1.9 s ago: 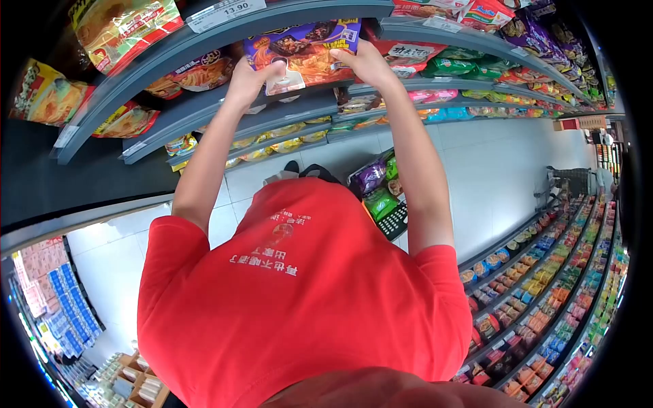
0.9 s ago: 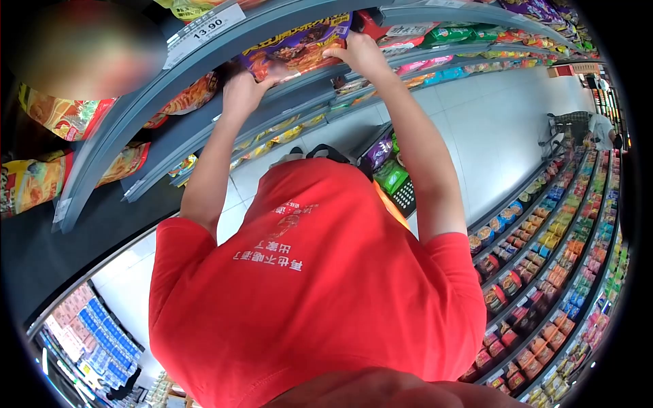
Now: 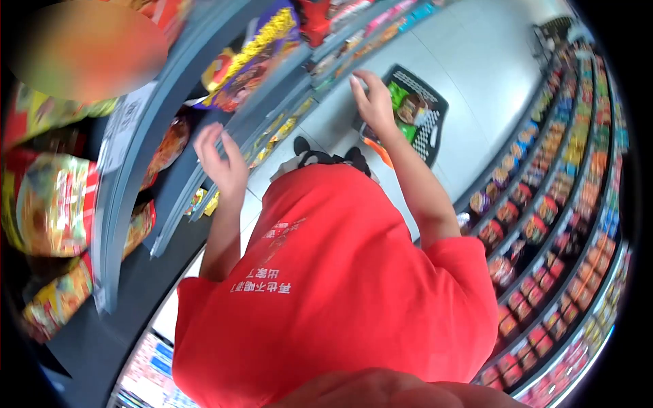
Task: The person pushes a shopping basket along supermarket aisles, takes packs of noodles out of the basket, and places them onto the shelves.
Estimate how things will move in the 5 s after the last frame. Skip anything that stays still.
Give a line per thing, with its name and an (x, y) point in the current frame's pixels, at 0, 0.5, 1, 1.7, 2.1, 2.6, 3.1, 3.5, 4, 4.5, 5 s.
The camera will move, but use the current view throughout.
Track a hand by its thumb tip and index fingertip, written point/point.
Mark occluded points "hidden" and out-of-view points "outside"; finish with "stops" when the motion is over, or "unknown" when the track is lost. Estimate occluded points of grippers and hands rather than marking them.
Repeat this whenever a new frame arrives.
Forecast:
black shopping basket with orange handle: (406, 114) (414, 125) (431, 139) (440, 148) (437, 151) (430, 153) (422, 157) (407, 159) (387, 182) (378, 203) (383, 207)
left hand: (228, 133)/(220, 125) (317, 142)/(314, 138) (307, 176)/(306, 180) (324, 180)/(320, 181) (338, 180)/(334, 179) (337, 188)/(332, 183) (385, 194)/(392, 177) (380, 199)/(384, 182) (368, 224)/(376, 205) (363, 244)/(372, 229) (363, 246)/(372, 231)
right hand: (352, 81)/(356, 75) (400, 176)/(407, 173) (405, 179)/(406, 175) (409, 185)/(412, 181) (411, 186)/(415, 182) (407, 186)/(411, 182) (401, 192)/(408, 190) (400, 201)/(405, 198) (390, 219)/(395, 215) (390, 237)/(394, 231) (389, 238)/(393, 233)

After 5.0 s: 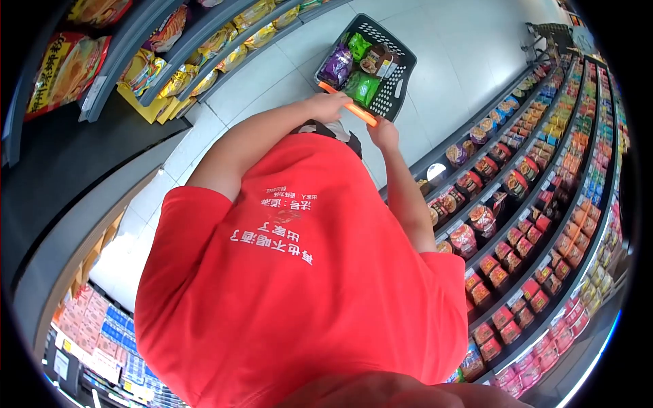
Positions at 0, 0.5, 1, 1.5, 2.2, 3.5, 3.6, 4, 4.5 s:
black shopping basket with orange handle: (366, 67) (366, 68) (366, 67) (364, 68) (380, 50) (397, 35) (398, 33) (403, 28) (407, 27)
left hand: (339, 117)/(351, 101) (342, 111)/(351, 100) (347, 107)/(348, 101) (349, 102)/(347, 95) (367, 66)/(368, 61) (384, 35)/(385, 34) (385, 33)/(387, 32) (392, 25)/(395, 24) (399, 20)/(401, 20)
right hand: (369, 122)/(373, 121) (371, 122)/(373, 120) (370, 123)/(372, 120) (367, 118)/(370, 118) (385, 88)/(383, 87) (403, 61)/(401, 60) (403, 59)/(402, 59) (411, 50)/(409, 53) (416, 43)/(416, 49)

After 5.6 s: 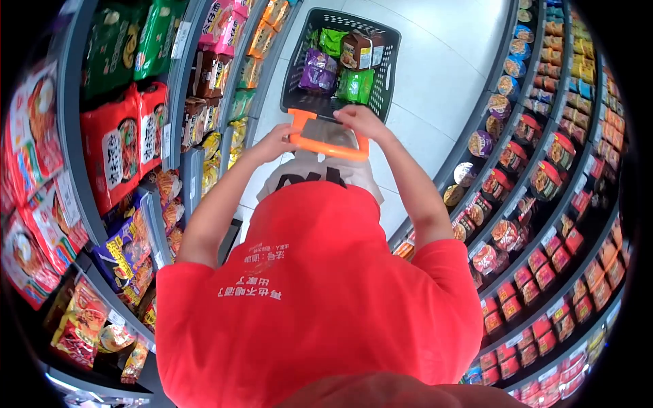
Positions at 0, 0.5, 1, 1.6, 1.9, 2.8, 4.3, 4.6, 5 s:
black shopping basket with orange handle: (341, 67) (342, 66) (354, 63) stops
brown noodle multipack: (361, 50) (359, 60) (364, 68) (356, 78) (337, 90) (297, 71) (290, 70) (294, 67) (297, 67)
left hand: (297, 146)/(300, 132) (298, 149)/(296, 129) (297, 146)/(297, 126) (267, 95)/(272, 93) (248, 97)/(276, 91) (240, 120)/(271, 103) (266, 114)/(302, 101) (258, 119)/(296, 104) (250, 128)/(284, 109)
right hand: (336, 114)/(339, 121) (351, 47)/(363, 45) (362, 43)/(365, 41) (373, 63)/(367, 63) (340, 98)/(327, 101) (319, 144)/(316, 114) (366, 132)/(357, 106) (370, 121)/(353, 104) (364, 116)/(345, 108)

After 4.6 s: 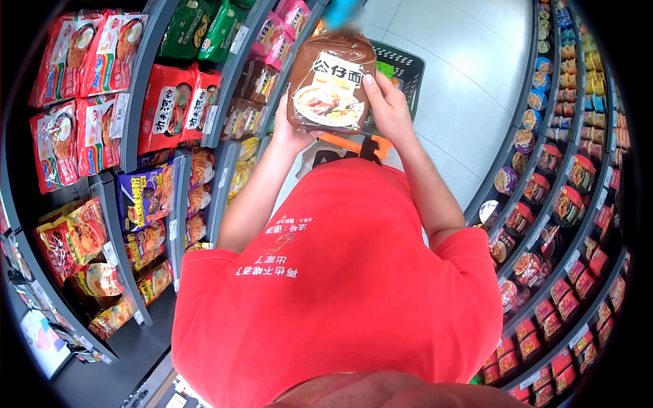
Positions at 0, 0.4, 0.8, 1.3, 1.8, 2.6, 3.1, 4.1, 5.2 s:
brown noodle multipack: (331, 84) (330, 85) (327, 85) (324, 87) (318, 86) (318, 90) (335, 88) (368, 94) (351, 84)
left hand: (288, 87)/(320, 84) (281, 90)/(310, 86) (274, 91)/(298, 85) (268, 91)/(291, 83) (268, 89)/(279, 82) (280, 103)/(267, 90) (286, 118)/(286, 97) (338, 104)/(333, 83) (309, 67)/(331, 68)
right hand: (368, 78)/(359, 73) (365, 77)/(354, 79) (367, 77)/(353, 79) (368, 79)/(353, 80) (364, 81)/(365, 70) (348, 100)/(352, 80) (383, 85)/(360, 81) (403, 89)/(375, 79) (394, 81)/(363, 78)

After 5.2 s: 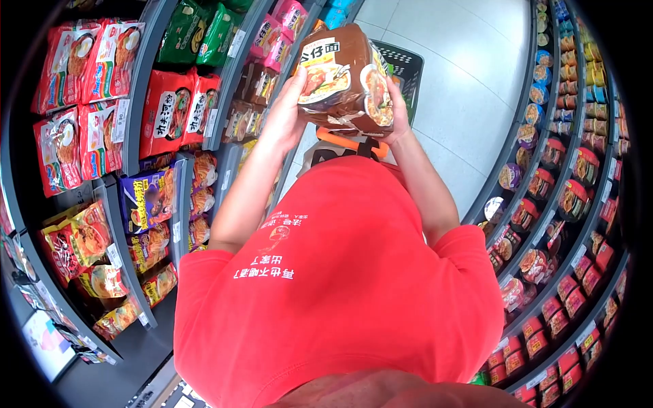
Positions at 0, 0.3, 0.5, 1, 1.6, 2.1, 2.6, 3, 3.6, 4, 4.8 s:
black shopping basket with orange handle: (400, 80) (400, 80) (400, 80) (400, 80) (400, 80) (400, 80) (400, 80) (400, 80) (400, 80) (400, 80) (333, 57)
brown noodle multipack: (344, 82) (346, 80) (345, 82) (338, 91) (330, 97) (285, 91) (263, 82) (255, 84) stops
left hand: (299, 67)/(323, 67) (291, 74)/(312, 76) (291, 80)/(311, 82) (293, 99)/(308, 98) (291, 107)/(296, 103) (253, 98)/(267, 101) (257, 91)/(258, 89) (250, 92)/(250, 92) (248, 91)/(251, 91) (278, 97)/(279, 97) (334, 147)/(335, 137)
right hand: (387, 77)/(357, 75) (390, 74)/(361, 74) (385, 76)/(362, 76) (367, 82)/(352, 85) (352, 88)/(350, 83) (294, 76)/(305, 74) (261, 79)/(274, 60) (252, 75)/(256, 62) (251, 78)/(251, 74) (266, 80)/(270, 67) (353, 151)/(356, 146)

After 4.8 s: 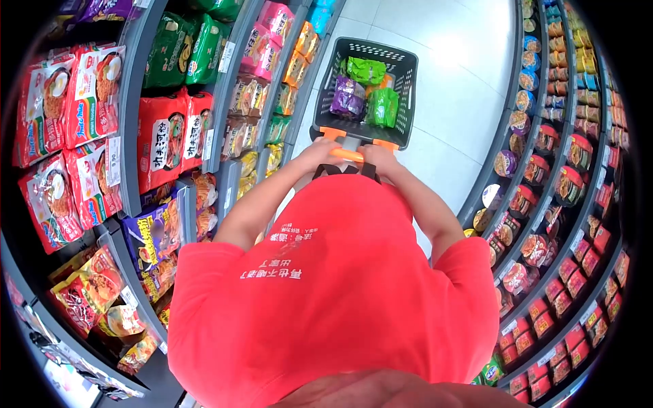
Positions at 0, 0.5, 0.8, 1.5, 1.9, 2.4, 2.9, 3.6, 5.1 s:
black shopping basket with orange handle: (365, 94) (367, 93) (366, 92) (368, 85) (369, 85) (372, 78) (374, 72) (376, 45) (389, 15)
left hand: (341, 161)/(340, 150) (344, 158)/(340, 147) (344, 155)/(343, 145) (339, 143)/(340, 132) (338, 141)/(339, 131) (343, 133)/(348, 121) (348, 120)/(353, 107) (355, 77)/(356, 68) (378, 28)/(377, 23)
right hand: (360, 163)/(362, 157) (364, 162)/(366, 157) (364, 158)/(366, 154) (367, 145)/(368, 141) (367, 146)/(369, 142) (369, 136)/(369, 133) (374, 124)/(373, 121) (383, 83)/(384, 82) (402, 37)/(405, 38)

